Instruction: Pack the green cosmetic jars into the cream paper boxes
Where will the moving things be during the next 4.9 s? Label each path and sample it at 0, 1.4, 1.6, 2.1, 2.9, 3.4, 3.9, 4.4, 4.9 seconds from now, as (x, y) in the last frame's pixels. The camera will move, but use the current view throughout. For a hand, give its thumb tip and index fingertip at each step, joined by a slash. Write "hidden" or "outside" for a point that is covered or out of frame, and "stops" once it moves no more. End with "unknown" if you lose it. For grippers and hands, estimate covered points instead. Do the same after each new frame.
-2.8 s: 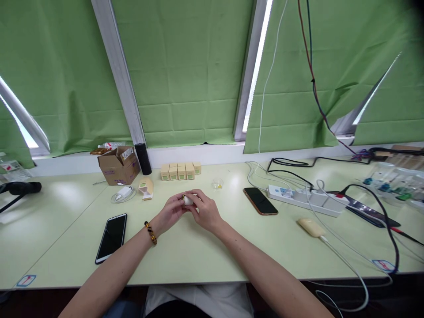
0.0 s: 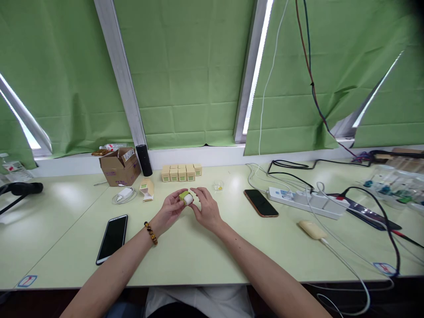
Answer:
green cosmetic jar with white base: (187, 198) (174, 187) (175, 188) (178, 190) (181, 191) (187, 195) stops
clear plastic jar holder: (218, 186) (196, 189) (200, 193) (198, 195) (196, 198) (195, 199) (193, 200) (192, 199) (187, 197)
left hand: (184, 202)/(187, 190) (175, 191)/(170, 184) (176, 192)/(172, 184) (179, 194)/(174, 186) (181, 195)/(177, 187) (185, 199)/(182, 190) (188, 200)/(183, 193) (190, 203)/(184, 193) (180, 196)/(180, 188)
right hand: (193, 202)/(190, 189) (193, 201)/(191, 195) (194, 198)/(202, 191) (208, 185)/(195, 196) (192, 202)/(197, 191) (192, 205)/(193, 193) (191, 205)/(192, 194) (188, 204)/(192, 194) (188, 208)/(192, 190)

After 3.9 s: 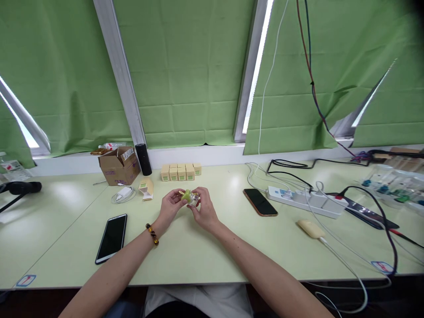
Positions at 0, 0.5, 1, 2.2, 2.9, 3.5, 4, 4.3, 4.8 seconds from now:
left hand: (187, 200)/(183, 193) (189, 202)/(183, 193) (180, 195)/(180, 187) (181, 197)/(182, 191) (182, 194)/(181, 190) (189, 203)/(187, 189) (187, 202)/(186, 191) (189, 207)/(193, 196) (161, 194)/(158, 188)
right hand: (190, 204)/(192, 193) (188, 204)/(192, 193) (188, 207)/(192, 190) (186, 205)/(188, 194) (186, 203)/(190, 190) (196, 196)/(195, 191) (194, 197)/(192, 190) (188, 205)/(190, 193) (198, 209)/(193, 198)

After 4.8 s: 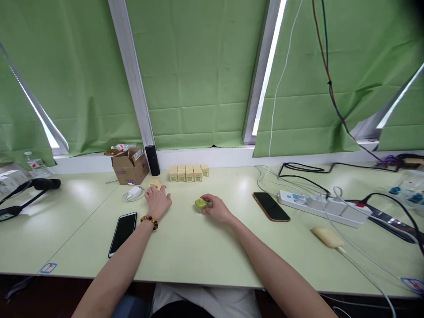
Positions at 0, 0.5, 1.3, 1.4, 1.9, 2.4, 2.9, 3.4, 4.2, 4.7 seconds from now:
cream paper box: (155, 185) (155, 186) (208, 181) (210, 181) (205, 188) (196, 189) (196, 198) (198, 201) (194, 192) (197, 192)
left hand: (169, 194)/(166, 188) (167, 196)/(164, 197) (199, 213)/(209, 199) (199, 215)/(209, 204) (188, 202)/(186, 197) (190, 197)/(184, 187) (191, 205)/(187, 195) (188, 205)/(189, 201) unknown
right hand: (205, 211)/(201, 200) (217, 199)/(209, 190) (206, 189)/(214, 185) (207, 189)/(215, 185) (209, 192)/(211, 186) (196, 201)/(204, 189) (203, 202)/(208, 186) (204, 203)/(206, 187) (197, 206)/(197, 190) (200, 202)/(199, 188)

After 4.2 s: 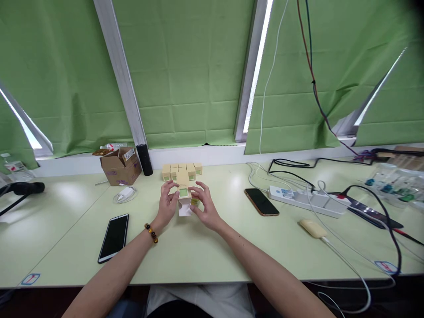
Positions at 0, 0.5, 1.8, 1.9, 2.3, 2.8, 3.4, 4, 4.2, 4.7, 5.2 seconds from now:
cream paper box: (184, 192) (189, 192) (190, 194) (190, 194) (187, 191) (187, 191) (187, 191) (186, 190) (186, 188) (175, 191) (175, 196)
right hand: (190, 205)/(190, 189) (193, 201)/(192, 187) (192, 197)/(193, 187) (192, 197)/(192, 187) (193, 199)/(190, 189) (190, 202)/(190, 189) (190, 200)/(190, 189) (192, 199)/(189, 189) (191, 203)/(185, 192) (195, 204)/(191, 188) (199, 209)/(200, 190)

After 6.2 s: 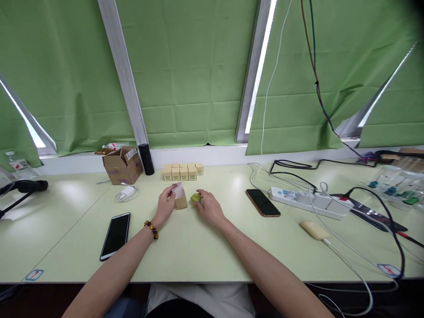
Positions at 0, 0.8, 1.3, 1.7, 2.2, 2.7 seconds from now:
green cosmetic jar with white base: (196, 198) (189, 195) (192, 202) (189, 204) (190, 207) (192, 207)
cream paper box: (180, 199) (190, 209) stops
left hand: (175, 192)/(177, 186) (187, 202)/(192, 194) (181, 205)/(188, 192) (182, 205)/(188, 192) (184, 204)/(188, 192) (188, 201)/(187, 192)
right hand: (198, 202)/(197, 192) (194, 199)/(191, 190) (196, 208)/(191, 200) (194, 200)/(190, 202) (192, 201)/(191, 201) (202, 200)/(203, 190)

